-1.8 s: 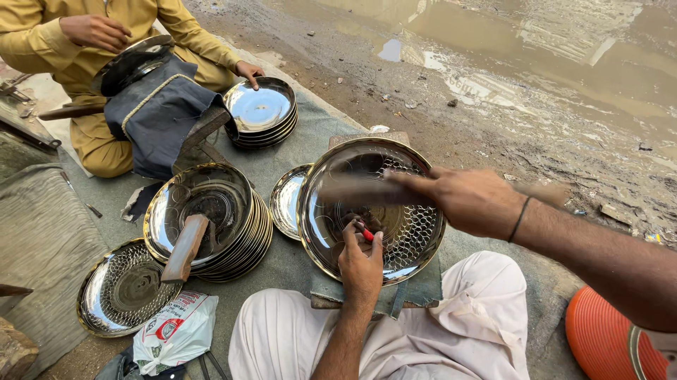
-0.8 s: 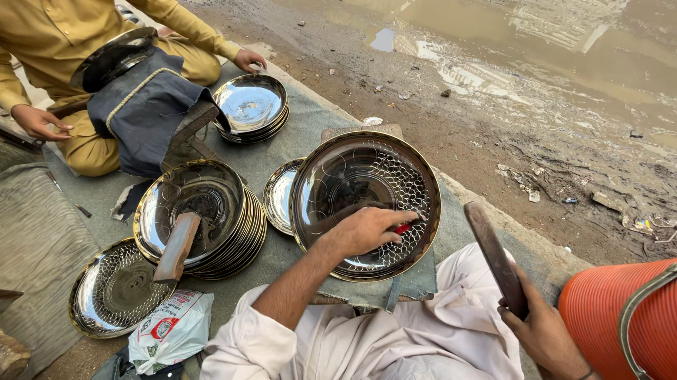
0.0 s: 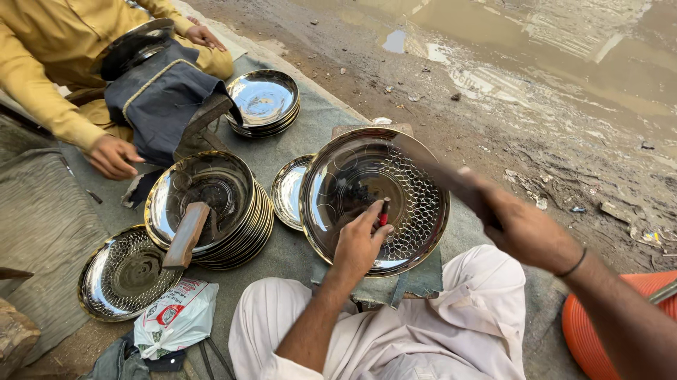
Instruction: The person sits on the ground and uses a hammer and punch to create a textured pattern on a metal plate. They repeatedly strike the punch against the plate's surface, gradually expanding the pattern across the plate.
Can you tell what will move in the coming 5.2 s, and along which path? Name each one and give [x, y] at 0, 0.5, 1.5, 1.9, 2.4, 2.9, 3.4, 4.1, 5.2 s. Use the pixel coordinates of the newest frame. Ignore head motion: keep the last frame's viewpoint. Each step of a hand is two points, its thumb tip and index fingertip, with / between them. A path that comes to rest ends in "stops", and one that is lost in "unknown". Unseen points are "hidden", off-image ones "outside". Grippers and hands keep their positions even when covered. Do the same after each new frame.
wooden mallet stick: [481, 203] [514, 228] [507, 265] [512, 278] [482, 205] [481, 200] [487, 298] [516, 277] [484, 237]
red-handled metal punch: [383, 216] [369, 206] [409, 222] [407, 218] [384, 210] [370, 218] [406, 237] [410, 226] [389, 222]
left hand: [392, 226]/[382, 199] [381, 214]/[371, 193] [406, 234]/[426, 210] [408, 230]/[421, 200] [391, 220]/[380, 191] [379, 222]/[365, 199] [400, 250]/[424, 229] [407, 237]/[423, 213] [391, 232]/[394, 203]
right hand: [481, 218]/[459, 171] [440, 255]/[446, 215] [490, 291]/[505, 247] [491, 301]/[513, 266] [480, 230]/[468, 178] [460, 218]/[432, 168] [478, 319]/[495, 276] [489, 297]/[505, 273] [483, 266]/[481, 220]

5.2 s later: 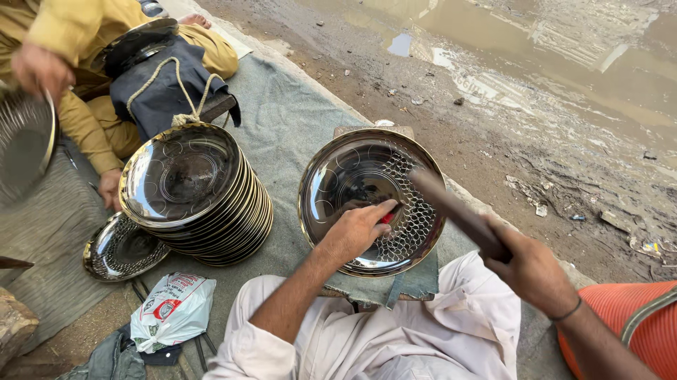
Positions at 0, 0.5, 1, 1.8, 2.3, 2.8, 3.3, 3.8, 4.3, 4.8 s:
wooden mallet stick: [482, 234] [469, 189] [455, 211] [489, 243] [452, 189] [478, 291] [453, 194] [421, 157] [427, 159] [491, 252]
red-handled metal punch: [388, 216] [358, 217] [354, 223] [398, 224] [369, 218] [399, 238] [364, 219] [351, 221] [361, 216] [393, 226]
left hand: [390, 226]/[394, 198] [370, 221]/[352, 204] [365, 229]/[352, 206] [399, 232]/[405, 205] [378, 228]/[366, 203] [392, 248]/[412, 230] [372, 231]/[361, 205] [364, 227]/[347, 213] [372, 225]/[356, 203] [392, 240]/[400, 210]
right hand: [480, 262]/[480, 218] [442, 203]/[418, 169] [439, 232]/[459, 199] [485, 267]/[486, 208] [467, 207]/[425, 172] [470, 320]/[484, 272] [449, 201]/[414, 164] [418, 163]/[370, 154] [438, 174]/[392, 147] [493, 288]/[487, 236]

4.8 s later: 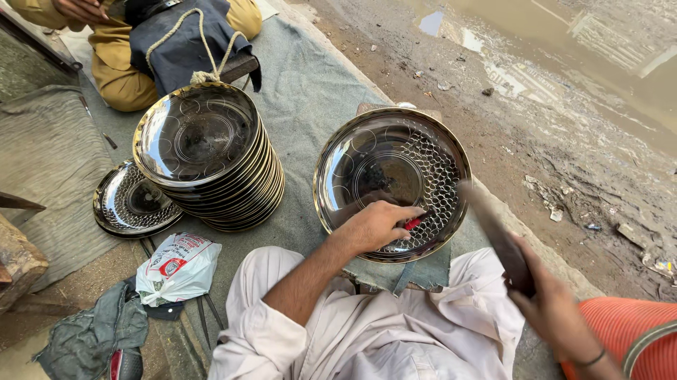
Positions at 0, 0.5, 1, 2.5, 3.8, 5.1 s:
wooden mallet stick: [511, 262] [494, 298] [499, 280] [522, 220] [443, 166] [507, 302]
red-handled metal punch: [413, 223] [417, 216] [413, 220] [413, 213] [383, 207] [420, 229]
left hand: [410, 237]/[422, 207] [415, 230]/[436, 204] [409, 231]/[427, 210] [417, 225]/[420, 196] [395, 217]/[382, 203] [414, 243]/[440, 226]
right hand: [508, 298]/[509, 245] [484, 325]/[510, 284] [499, 295]/[523, 250] [524, 250]/[508, 186] [442, 179]/[395, 149] [488, 321]/[522, 283]

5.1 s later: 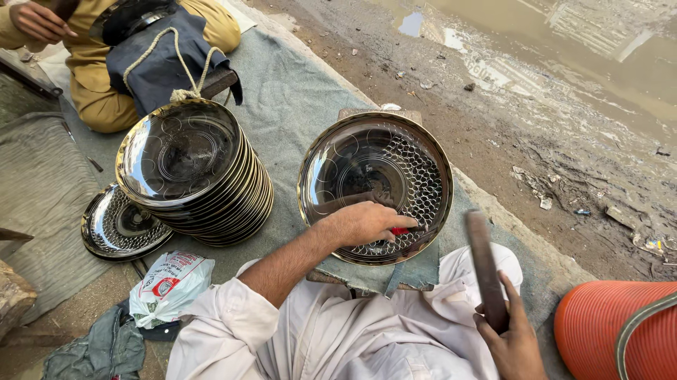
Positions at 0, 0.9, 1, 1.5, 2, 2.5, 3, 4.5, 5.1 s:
wooden mallet stick: [492, 296] [435, 172] [439, 170] [411, 154] [451, 191] [472, 195] [473, 285] [404, 175] [468, 277]
red-handled metal punch: [400, 230] [351, 214] [344, 217] [351, 216] [356, 207] [368, 206] [397, 228] [345, 218] [388, 231]
left hand: [394, 245]/[419, 226] [362, 223]/[346, 200] [359, 224]/[341, 211] [367, 224]/[348, 203] [368, 217]/[358, 193] [376, 216]/[366, 196] [389, 241]/[415, 224] [356, 221]/[337, 204] [383, 243]/[407, 223]
right hand: [475, 316]/[505, 275] [450, 184]/[411, 162] [426, 182]/[381, 157] [419, 175]/[379, 120] [467, 198]/[430, 166] [471, 207]/[441, 166] [467, 311]/[483, 267] [416, 197]/[375, 146] [473, 309]/[477, 261]

